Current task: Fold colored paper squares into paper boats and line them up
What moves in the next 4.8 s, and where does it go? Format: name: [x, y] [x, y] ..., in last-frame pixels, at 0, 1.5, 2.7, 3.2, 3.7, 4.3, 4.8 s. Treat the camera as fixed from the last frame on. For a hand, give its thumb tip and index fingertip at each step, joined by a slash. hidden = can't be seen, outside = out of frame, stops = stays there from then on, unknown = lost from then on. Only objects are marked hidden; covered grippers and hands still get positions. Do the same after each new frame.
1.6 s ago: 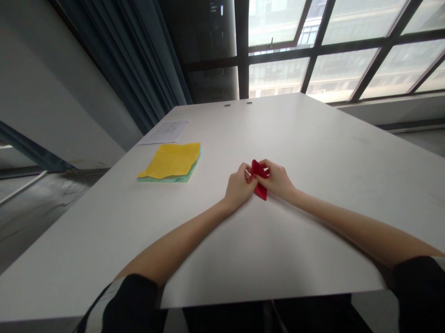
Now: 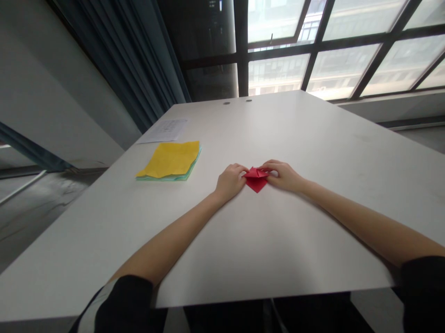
red origami paper boat: [256, 179] [252, 169] [250, 169] [252, 172] [253, 172] [254, 178] [259, 177]
left hand: [244, 177]/[249, 174] [238, 166]/[244, 165] [241, 170]/[241, 164] [242, 166]/[241, 166] [244, 168]/[243, 166] [245, 178]/[246, 178] [255, 185]/[254, 189]
right hand: [267, 176]/[258, 172] [264, 170]/[258, 164] [264, 168]/[262, 164] [264, 167]/[261, 163] [264, 168]/[264, 166] [265, 176]/[257, 175] [262, 175]/[258, 167]

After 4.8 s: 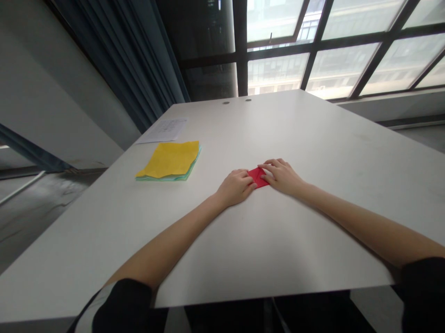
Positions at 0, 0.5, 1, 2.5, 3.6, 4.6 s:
left hand: [256, 186]/[254, 189] [249, 180]/[251, 177] [253, 186]/[251, 181] [243, 184]/[252, 174] [246, 174]/[247, 172] [249, 186]/[255, 184]
right hand: [263, 176]/[258, 167] [262, 176]/[260, 172] [271, 176]/[260, 176] [269, 178]/[256, 177] [266, 173]/[262, 167] [264, 184]/[261, 182]

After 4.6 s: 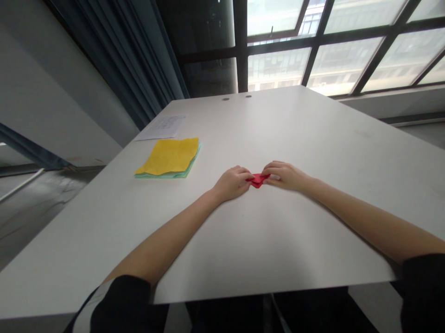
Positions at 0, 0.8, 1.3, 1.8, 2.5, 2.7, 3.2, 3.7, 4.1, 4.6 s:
red origami paper boat: [258, 179] [257, 178] [256, 170] [255, 169] [256, 171] stops
left hand: [250, 183]/[256, 180] [260, 185]/[249, 183] [254, 178]/[254, 177] [257, 170]/[252, 173] [246, 174]/[254, 168] [245, 176]/[255, 175] [255, 178]/[254, 176] [261, 182]/[250, 171] [260, 182]/[252, 168] [252, 169]/[253, 168]
right hand: [265, 181]/[262, 179] [262, 177]/[258, 174] [265, 173]/[263, 170] [258, 175]/[260, 173] [267, 171]/[260, 166] [269, 175]/[258, 173] [261, 175]/[258, 175] [261, 175]/[258, 167] [262, 175]/[258, 167] [262, 168]/[261, 166]

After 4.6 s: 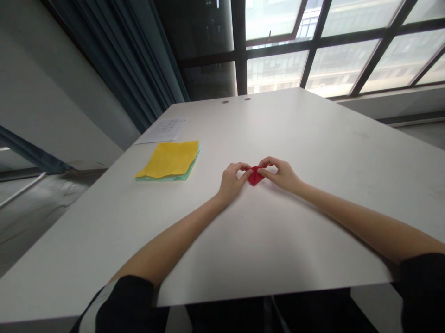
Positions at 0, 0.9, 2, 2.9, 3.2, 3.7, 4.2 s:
red origami paper boat: [255, 176] [254, 180] [257, 164] [256, 175] [259, 175] stops

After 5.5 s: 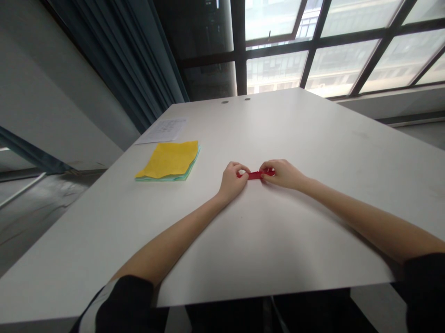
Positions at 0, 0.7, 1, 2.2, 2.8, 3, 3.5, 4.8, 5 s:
red origami paper boat: [255, 175] [255, 177] [254, 177] [257, 177] [259, 166] [276, 143] [310, 128] [302, 131] [306, 126]
left hand: [245, 174]/[249, 173] [246, 175]/[253, 174] [254, 181]/[254, 174] [256, 182]/[253, 174] [259, 182]/[246, 163] stops
right hand: [265, 175]/[261, 175] [261, 173]/[258, 175] [258, 177]/[256, 174] [259, 173]/[255, 166] [265, 164]/[264, 164] [281, 142]/[280, 142] [311, 128]/[313, 128] [300, 124]/[298, 119] [277, 145]/[272, 141]

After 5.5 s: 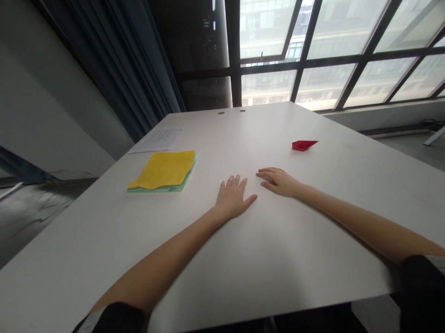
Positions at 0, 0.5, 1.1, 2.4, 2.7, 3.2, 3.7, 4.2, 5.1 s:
yellow paper square: [165, 170] [165, 170] [161, 168] [247, 185] [253, 183] [252, 180] [251, 182] [253, 183] [252, 188]
left hand: [256, 196]/[246, 179] [202, 171]/[194, 165] [178, 173]/[176, 175] [253, 191]/[250, 188] [232, 182]/[231, 179] [230, 180]/[224, 174] [224, 177]/[223, 176] [222, 180]/[227, 176] [234, 182]/[231, 182]
right hand: [263, 184]/[256, 175] [264, 183]/[256, 175] [263, 183]/[255, 176] [265, 183]/[264, 176] [271, 178]/[267, 173] [271, 175]/[271, 165] [272, 179]/[271, 159] [275, 174]/[271, 173] [276, 175]/[267, 177]

